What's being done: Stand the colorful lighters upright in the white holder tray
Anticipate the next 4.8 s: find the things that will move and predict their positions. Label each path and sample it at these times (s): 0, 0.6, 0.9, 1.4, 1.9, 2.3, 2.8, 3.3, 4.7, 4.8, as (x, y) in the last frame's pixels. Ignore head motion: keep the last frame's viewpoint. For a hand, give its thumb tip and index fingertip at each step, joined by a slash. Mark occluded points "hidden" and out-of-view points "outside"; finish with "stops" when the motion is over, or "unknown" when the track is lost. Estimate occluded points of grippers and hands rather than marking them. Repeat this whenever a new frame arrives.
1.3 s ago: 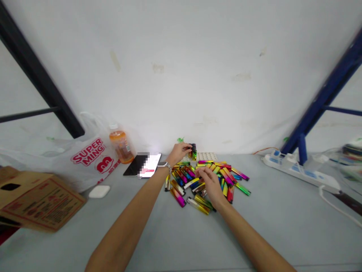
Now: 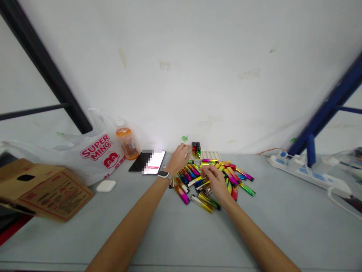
red and gold lighter: hidden (170, 166) (174, 166) (195, 166) (206, 170) (206, 172) stops
left hand: (189, 153)/(193, 147) (168, 167)/(170, 166) (171, 169)/(173, 167) (192, 165)/(192, 165) (203, 170)/(203, 171) (203, 175)/(204, 176) (202, 176)/(202, 180) stops
right hand: (203, 168)/(200, 171) (179, 168)/(178, 163) (180, 167)/(181, 166) (198, 173)/(199, 172) (203, 171)/(202, 169) (205, 165)/(205, 174) (206, 170)/(206, 178) stops

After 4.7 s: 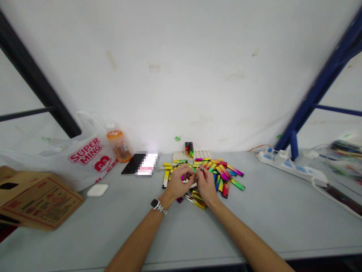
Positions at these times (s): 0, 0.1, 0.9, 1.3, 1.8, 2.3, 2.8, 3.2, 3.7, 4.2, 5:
red and gold lighter: (197, 172) (197, 171) (195, 173) (185, 161) (186, 149) stops
gold metallic lighter: (179, 162) (179, 162) (179, 162) (179, 162) (179, 162) (179, 162) (179, 162) (179, 162) (175, 162) (173, 161) (193, 166)
left hand: (195, 175)/(194, 179) (195, 175)/(194, 179) (197, 172)/(196, 169) (188, 164)/(188, 160) (188, 152)/(189, 149) (187, 152)/(189, 148) (181, 154)/(186, 148) (172, 175)/(174, 168) (173, 175)/(176, 171) (167, 170)/(169, 162) (193, 175)/(191, 177)
right hand: (197, 169)/(198, 177) (197, 169)/(198, 177) (197, 167)/(195, 170) (203, 162)/(199, 164) (204, 162)/(198, 166) (203, 162)/(197, 167) (197, 166)/(197, 171) (186, 166)/(184, 166) (174, 167)/(174, 165) (177, 168)/(178, 165) (194, 161)/(194, 166)

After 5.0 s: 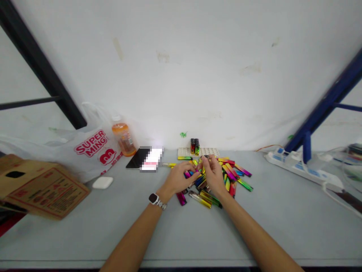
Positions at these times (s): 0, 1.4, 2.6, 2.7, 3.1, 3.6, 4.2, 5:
gold metallic lighter: (200, 163) (199, 169) (201, 169) (201, 169) (200, 168) (200, 171) (189, 152) (193, 147)
left hand: (199, 173)/(197, 175) (197, 172)/(195, 180) (198, 173)/(196, 180) (198, 172)/(196, 180) (197, 172)/(198, 175) (201, 170)/(200, 167) (193, 153)/(192, 151) (194, 148)/(193, 145)
right hand: (202, 159)/(201, 163) (198, 166)/(198, 176) (199, 165)/(201, 176) (200, 165)/(201, 176) (199, 164)/(200, 175) (203, 163)/(199, 168) (212, 158)/(206, 162) (211, 157)/(205, 163)

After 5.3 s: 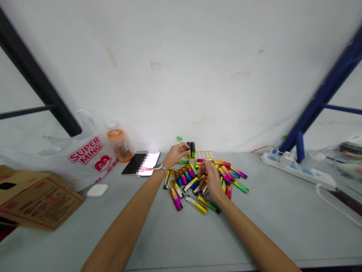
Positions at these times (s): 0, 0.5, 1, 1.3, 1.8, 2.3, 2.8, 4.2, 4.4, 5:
green and gold lighter: (183, 162) (183, 162) (183, 162) (183, 162) (183, 162) (179, 161) (189, 167) (196, 174) stops
left hand: (190, 152)/(189, 150) (190, 152)/(191, 150) (187, 156)/(193, 149) (184, 156)/(189, 147) (168, 172)/(171, 164) (172, 171)/(175, 165) (182, 171)/(186, 162) (192, 177)/(193, 181) (191, 177)/(193, 176) (191, 177)/(193, 175)
right hand: (205, 161)/(200, 167) (205, 161)/(199, 167) (205, 161)/(198, 169) (202, 163)/(199, 170) (183, 166)/(182, 163) (180, 166)/(182, 161) (187, 170)/(186, 169) (197, 168)/(198, 179) (195, 169)/(195, 179) (194, 168)/(194, 180)

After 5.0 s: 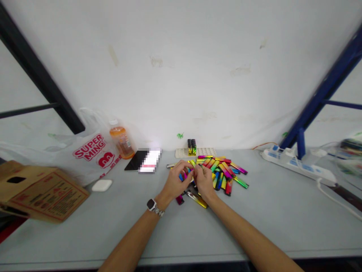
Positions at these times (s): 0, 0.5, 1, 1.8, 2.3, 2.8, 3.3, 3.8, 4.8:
green and gold lighter: (196, 169) (196, 169) (196, 169) (196, 169) (196, 168) (186, 160) (184, 146) stops
left hand: (192, 172)/(194, 170) (192, 173)/(194, 170) (192, 172)/(194, 170) (192, 173)/(194, 170) (193, 173)/(194, 169) (189, 163)/(189, 160) (184, 145)/(185, 141) (186, 143)/(188, 141) (177, 149)/(182, 144)
right hand: (195, 164)/(195, 175) (196, 163)/(196, 176) (196, 164)/(195, 175) (195, 165)/(194, 174) (192, 164)/(192, 173) (194, 163)/(191, 166) (200, 159)/(197, 165) (199, 159)/(196, 167) (192, 166)/(193, 170)

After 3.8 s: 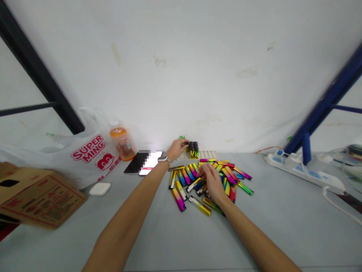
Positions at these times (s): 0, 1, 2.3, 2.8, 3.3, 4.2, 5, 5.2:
silver and gold lighter: (176, 168) (176, 168) (177, 165) (182, 156) (195, 168) (198, 172) stops
left hand: (188, 146)/(190, 144) (180, 152)/(184, 147) (173, 160)/(174, 161) (182, 157)/(184, 157) (192, 166)/(198, 167) (196, 170)/(201, 170) stops
right hand: (203, 164)/(199, 172) (195, 170)/(196, 175) (184, 167)/(178, 165) (187, 161)/(184, 156) (193, 170)/(195, 173) (196, 171)/(195, 177) (196, 170)/(198, 179) (196, 170)/(199, 179)

